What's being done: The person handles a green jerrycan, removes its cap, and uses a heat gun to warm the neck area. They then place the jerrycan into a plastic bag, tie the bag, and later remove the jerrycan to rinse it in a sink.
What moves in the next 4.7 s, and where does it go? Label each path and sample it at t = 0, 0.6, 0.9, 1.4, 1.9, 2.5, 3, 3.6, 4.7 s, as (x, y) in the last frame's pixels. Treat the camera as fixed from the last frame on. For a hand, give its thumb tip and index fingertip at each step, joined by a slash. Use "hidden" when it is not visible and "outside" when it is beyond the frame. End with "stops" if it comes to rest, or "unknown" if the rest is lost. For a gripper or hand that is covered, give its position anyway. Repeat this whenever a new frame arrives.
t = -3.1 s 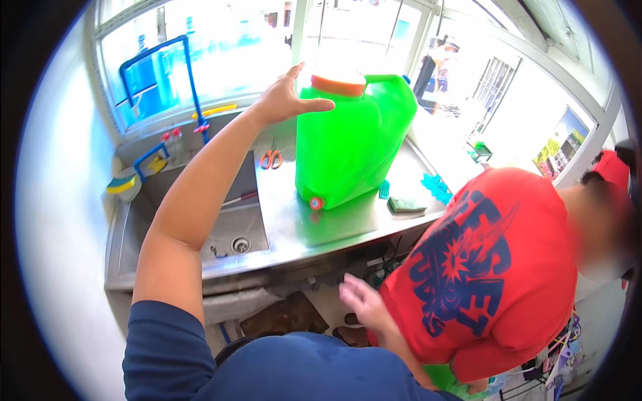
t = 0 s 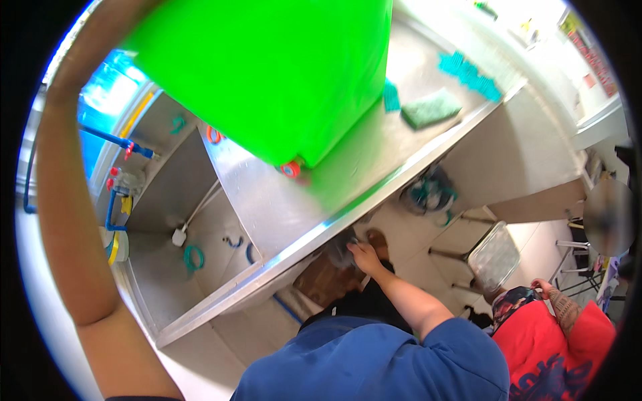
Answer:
gray wiping cloth: (341, 249) (152, 56) (167, 44) (264, 7) outside (217, 17) (209, 16) (180, 39) outside
right hand: (349, 246)/(348, 251) (154, 50)/(159, 8) (132, 53)/(156, 30) (230, 44)/outside (125, 81)/(109, 60) unknown

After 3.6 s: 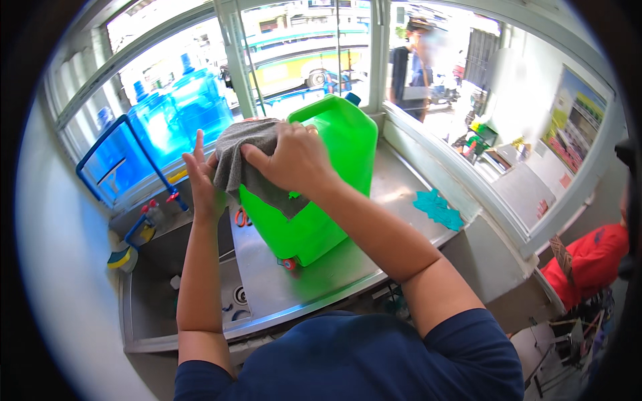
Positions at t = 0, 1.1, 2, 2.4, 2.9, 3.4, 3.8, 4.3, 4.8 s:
green jerrycan with orange lid: (309, 185) (309, 185) (309, 185) (309, 185) (309, 185) (294, 187) (286, 199) (270, 208) (271, 204)
gray wiping cloth: (256, 165) (324, 159) (319, 248) (356, 222) (351, 187) (344, 139) (289, 153) (270, 130) (276, 137)
left hand: (189, 150)/(205, 130) (273, 139)/(236, 129) (268, 138)/(243, 127) (262, 141)/(241, 130) (245, 195)/(208, 184) (197, 173)/(218, 162) (214, 204)/(230, 199) (220, 213)/(225, 205) (216, 221)/(231, 214)
right hand: (257, 166)/(287, 124) (313, 137)/(311, 132) (312, 244)/(306, 223) (343, 216)/(362, 194) (350, 127)/(327, 141) (372, 141)/(320, 141) (311, 153)/(287, 161) (261, 133)/(248, 137) (276, 154)/(270, 129)

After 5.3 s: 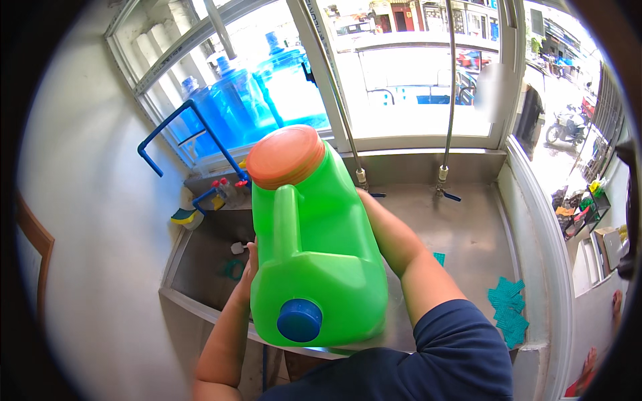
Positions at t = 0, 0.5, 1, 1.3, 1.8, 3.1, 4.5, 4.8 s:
green jerrycan with orange lid: (313, 246) (313, 251) (327, 255) (346, 250) (295, 264) (343, 276) stops
gray wiping cloth: (345, 175) (352, 178) (381, 261) (375, 330) (321, 326) (313, 260) (306, 201) (314, 280)
left hand: (252, 245)/(274, 238) (251, 241)/(269, 233) (297, 294)/(318, 291) (305, 293)/(323, 291) (288, 209)/(317, 205) (229, 300)/(257, 299) (267, 273)/(282, 267) (247, 297)/(262, 295)
right hand: (342, 174)/(330, 178) (363, 207)/(346, 191) (378, 307)/(393, 256) (355, 322)/(381, 304) (301, 310)/(311, 300) (296, 260)/(302, 250) (298, 250)/(307, 238) (297, 295)/(305, 286)

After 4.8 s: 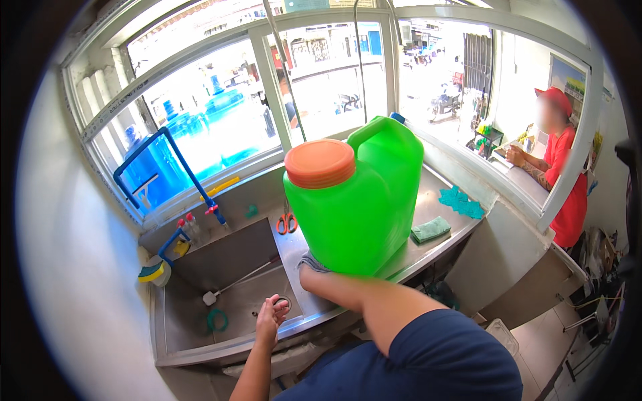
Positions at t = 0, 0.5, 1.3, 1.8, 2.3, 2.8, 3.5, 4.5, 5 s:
gray wiping cloth: (312, 264) (368, 312) (373, 322) hidden hidden hidden hidden hidden hidden
large teal shrink seal band: (405, 214) (405, 214) (405, 214) (405, 214) (405, 214) (400, 206) (442, 137) (314, 137) (307, 141)
left hand: (268, 298)/(277, 295) (365, 313)/(366, 294) (363, 330)/(361, 326) (352, 370)/(347, 362) (366, 329)/(364, 325) (394, 238)/(391, 219) (391, 191)/(363, 138) (269, 148)/(269, 147) (270, 142)/(271, 152)
right hand: (304, 284)/(305, 276) (381, 285)/(368, 295) (386, 318)/(384, 318) (369, 350)/(358, 341) (445, 251)/(444, 251) (392, 218)/(398, 216) (413, 162)/(400, 144) (297, 134)/(301, 133) (312, 138)/(309, 137)

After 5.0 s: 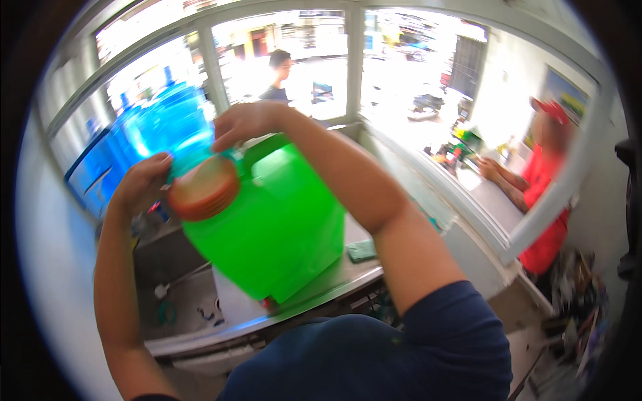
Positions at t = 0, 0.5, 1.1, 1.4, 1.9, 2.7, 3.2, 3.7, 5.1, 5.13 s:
large teal shrink seal band: (196, 160) (191, 183) (192, 200) (194, 198) (198, 206) (198, 208) (138, 209) hidden (199, 210) (198, 210)
left hand: (171, 158)/(174, 167) (182, 174)/(190, 183) (204, 221)/(154, 161) (199, 217)/(155, 172) (204, 223)/(163, 179) (203, 220)/(154, 184) (161, 216)/(136, 191) (162, 221)/(128, 186) (217, 216)/(157, 180) (217, 216)/(157, 181)
right hand: (214, 152)/(220, 147) (230, 166)/(234, 158) (244, 204)/(205, 140) (237, 207)/(206, 134) (245, 204)/(207, 136) (226, 207)/(188, 134) (366, 329)/(365, 328) (346, 300)/(349, 292) (438, 213)/(433, 192) (438, 182)/(431, 164)

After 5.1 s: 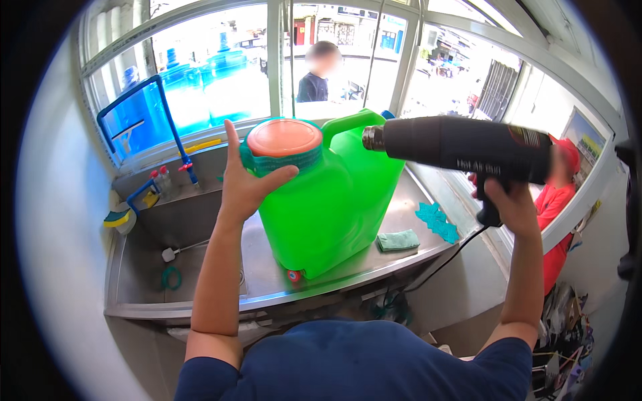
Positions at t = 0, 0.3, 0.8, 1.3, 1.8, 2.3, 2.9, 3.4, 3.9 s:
black heat gun: (466, 150) (432, 83) (377, 43) (294, 25) (226, 39) (402, 54) (172, 72) (345, 37) (392, 57)
left hand: (292, 170)/(224, 126) (294, 164)/(226, 121) (293, 163)/(222, 127) (296, 161)/(225, 123) (299, 163)/(236, 120) (306, 167)/(248, 142) (311, 169)/(246, 152) (312, 163)/(244, 115) (210, 162)/(223, 128)
right hand: (487, 177)/(481, 164) (458, 94)/(455, 107) (396, 45)/(410, 60) (308, 18)/(347, 24) (238, 26)/(310, 12) (425, 82)/(444, 61) (180, 74)/(228, 29) (356, 28)/(386, 43) (437, 64)/(435, 75)

